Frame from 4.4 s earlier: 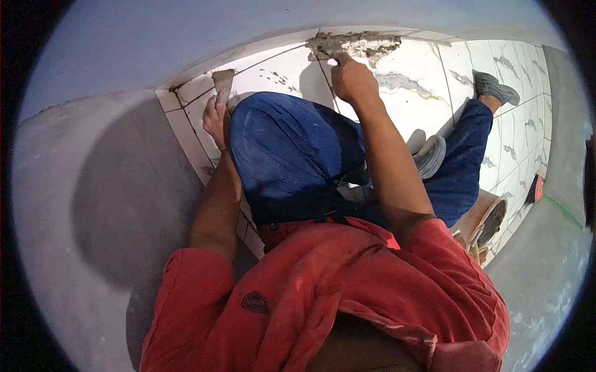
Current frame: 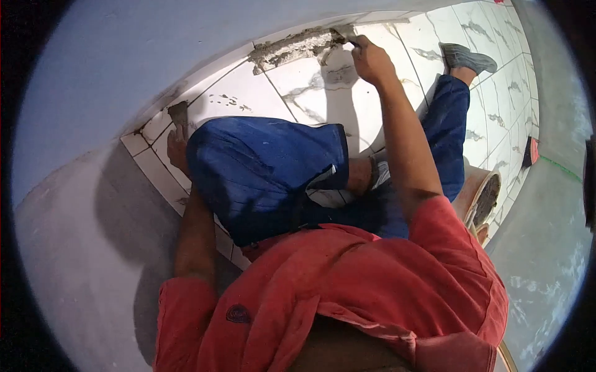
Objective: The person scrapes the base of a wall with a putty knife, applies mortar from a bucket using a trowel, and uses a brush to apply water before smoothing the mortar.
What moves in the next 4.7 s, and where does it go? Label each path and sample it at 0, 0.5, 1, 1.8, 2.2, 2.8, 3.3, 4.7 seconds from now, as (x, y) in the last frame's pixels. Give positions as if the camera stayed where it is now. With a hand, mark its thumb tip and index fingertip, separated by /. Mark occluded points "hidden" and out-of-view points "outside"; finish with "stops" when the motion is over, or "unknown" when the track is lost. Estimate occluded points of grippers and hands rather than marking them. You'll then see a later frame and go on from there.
putty knife with orange wooden handle: (350, 41) (335, 51) (315, 54) (292, 61) (278, 68) (265, 74) (261, 71) (300, 60)
right hand: (354, 52)/(354, 42) (333, 62)/(336, 52) (317, 65)/(321, 54) (296, 73)/(298, 62) (280, 79)/(283, 68) (270, 83)/(273, 74) (269, 82)/(272, 72) (307, 70)/(310, 64)

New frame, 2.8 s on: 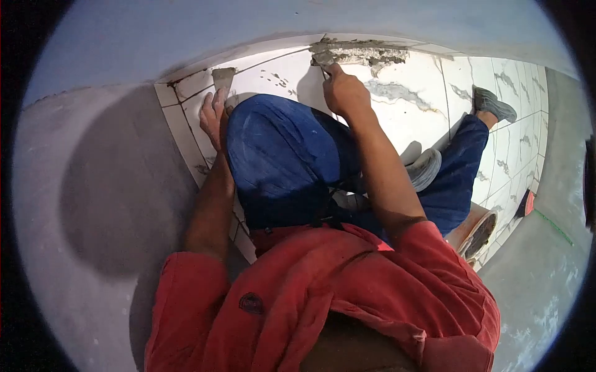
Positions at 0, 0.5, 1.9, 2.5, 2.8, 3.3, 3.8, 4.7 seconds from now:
putty knife with orange wooden handle: (326, 68) (323, 64) (360, 66) (401, 63) (409, 66) (415, 65) (431, 86) (437, 83)
mortar-coated grey putty knife: (222, 89) (221, 89) (221, 89) (224, 87) (220, 87) (223, 86) (210, 102) (361, 64)
left hand: (236, 101)/(221, 89) (240, 101)/(221, 88) (230, 99)/(212, 94) (236, 103)/(221, 89) (235, 102)/(223, 89) (236, 101)/(221, 88) (214, 123)/(203, 110) (353, 71)/(350, 65)
right hand: (330, 78)/(332, 70) (330, 76)/(332, 68) (364, 77)/(366, 72) (403, 73)/(402, 66) (411, 74)/(411, 68) (419, 72)/(417, 65) (436, 97)/(437, 92) (444, 93)/(443, 86)

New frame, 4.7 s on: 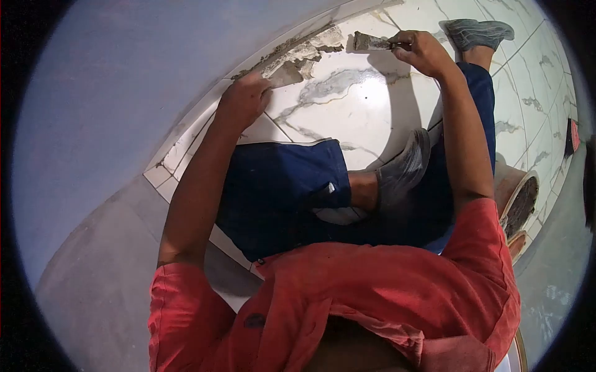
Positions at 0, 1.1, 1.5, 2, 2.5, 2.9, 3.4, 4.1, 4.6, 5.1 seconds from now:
putty knife with orange wooden handle: (384, 44) (402, 45) (402, 42) (371, 37) (355, 32) (352, 32) (357, 36) (388, 22) (360, 27) (364, 31)
mortar-coated grey putty knife: (277, 79) (339, 55) (349, 43) (344, 38) (340, 40) (342, 58) (341, 35) (343, 34) (341, 46) (332, 39)
left hand: (271, 93)/(268, 87) (342, 76)/(340, 57) (361, 63)/(352, 46) (363, 59)/(343, 42) (361, 54)/(342, 39) (353, 79)/(336, 58) (352, 44)/(339, 39) (356, 52)/(345, 43) (351, 63)/(336, 46) (343, 53)/(329, 41)
right hand: (397, 52)/(395, 42) (414, 54)/(411, 44) (414, 53)/(413, 44) (384, 45)/(382, 40) (365, 39)/(367, 35) (364, 38)/(363, 35) (365, 44)/(364, 38) (392, 31)/(393, 27) (370, 31)/(370, 29) (378, 36)/(376, 33)

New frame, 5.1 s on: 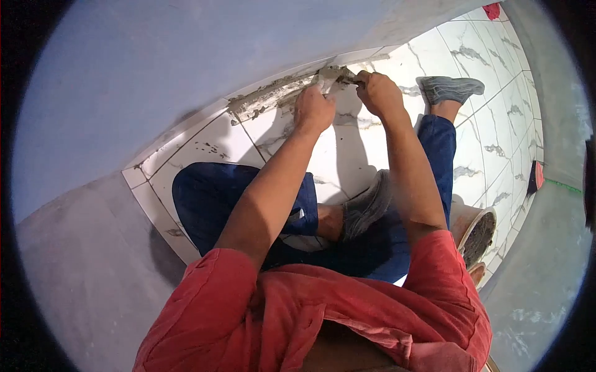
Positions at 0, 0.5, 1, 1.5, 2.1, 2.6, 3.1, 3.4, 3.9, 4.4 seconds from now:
putty knife with orange wooden handle: (353, 80) (461, 139) (498, 297) (484, 279) (482, 209) (467, 194) (430, 167) (426, 158) (334, 134) (190, 163)
mortar-coated grey putty knife: (325, 83) (334, 103) (464, 210) (488, 268) (491, 207) (476, 193) (439, 161) (431, 155) (283, 160) (174, 171)
blue-handled paintbrush: hidden hidden hidden (459, 281) (459, 281) (462, 286) (465, 291) (463, 296) (456, 305) (533, 212)
left hand: (332, 97)/(321, 85) (330, 124)/(327, 104) (455, 224)/(455, 210) (481, 274)/(479, 271) (486, 212)/(484, 204) (474, 196)/(468, 186) (440, 169)/(434, 154) (437, 161)/(429, 145) (332, 143)/(331, 124) (183, 164)/(190, 155)
right hand: (364, 87)/(362, 83) (458, 158)/(461, 148) (484, 303)/(493, 300) (466, 287)/(479, 285) (460, 281)/(459, 280) (460, 268)/(458, 267) (468, 301)/(465, 300) (458, 312)/(457, 309) (450, 308)/(451, 309) (527, 237)/(527, 228)

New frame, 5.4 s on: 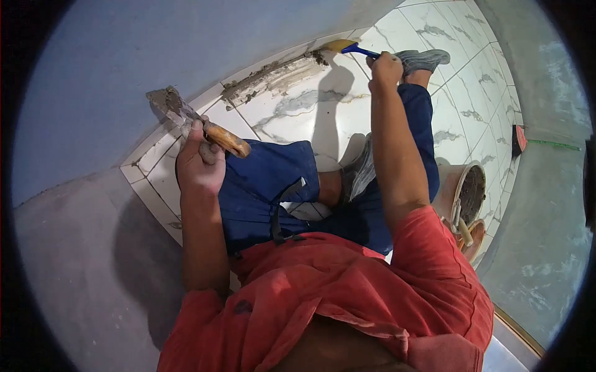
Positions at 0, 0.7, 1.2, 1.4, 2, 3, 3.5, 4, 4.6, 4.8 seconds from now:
putty knife with orange wooden handle: (200, 124) (230, 123) (304, 113) (320, 115) (328, 141) (329, 63) (321, 66) stops
mortar-coated grey putty knife: (184, 127) (214, 117) (296, 108) (312, 109) (308, 128) (275, 95) (277, 94) (286, 93) (310, 67) (313, 64)
blue-handled paintbrush: (354, 48) (425, 60) (505, 239) (466, 256) (471, 267) hidden hidden hidden hidden hidden
left hand: (193, 126)/(197, 119) (221, 129)/(229, 121) (299, 112)/(305, 110) (318, 113)/(324, 113) (326, 135)/(319, 132) (292, 110)/(291, 110) (292, 109)/(292, 109) (292, 106)/(294, 108) (315, 74)/(306, 68) (317, 75)/(309, 68)
right hand: (381, 53)/(379, 55) (445, 88)/(438, 86) (499, 261)/(497, 260) (471, 265)/(470, 268) (467, 215)/(474, 206) (333, 74)/(338, 65) (323, 76)/(328, 68) (327, 76)/(329, 68) stops

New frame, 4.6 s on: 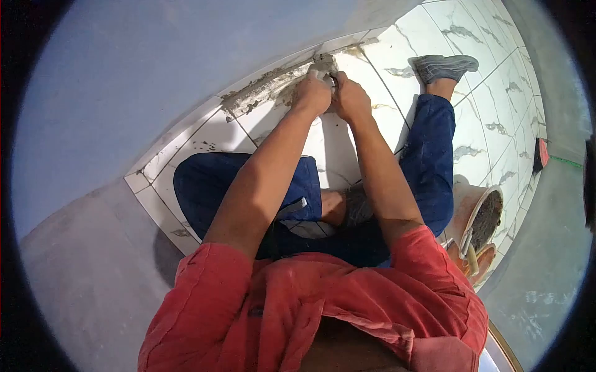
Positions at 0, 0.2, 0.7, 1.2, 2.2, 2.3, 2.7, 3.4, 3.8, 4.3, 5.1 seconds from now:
mortar-coated grey putty knife: (317, 74) (321, 71) (322, 67) (322, 71) (272, 102) (274, 98) (280, 95) (282, 97) (281, 97) (283, 99) (296, 121)
left hand: (322, 84)/(313, 74) (325, 84)/(317, 74) (330, 78)/(319, 73) (330, 82)/(321, 77) (269, 122)/(273, 105) (270, 117)/(274, 100) (272, 114)/(276, 98) (276, 113)/(279, 99) (275, 114)/(278, 100) (277, 116)/(280, 102) (286, 135)/(294, 122)
right hand: (332, 90)/(338, 80) (335, 90)/(337, 79) (332, 91)/(336, 80) (342, 80)/(343, 69) (335, 96)/(335, 84) (335, 92)/(334, 78) (329, 92)/(333, 78) (325, 99)/(330, 85) (337, 93)/(343, 80) (340, 87)/(344, 75) (338, 92)/(342, 82)

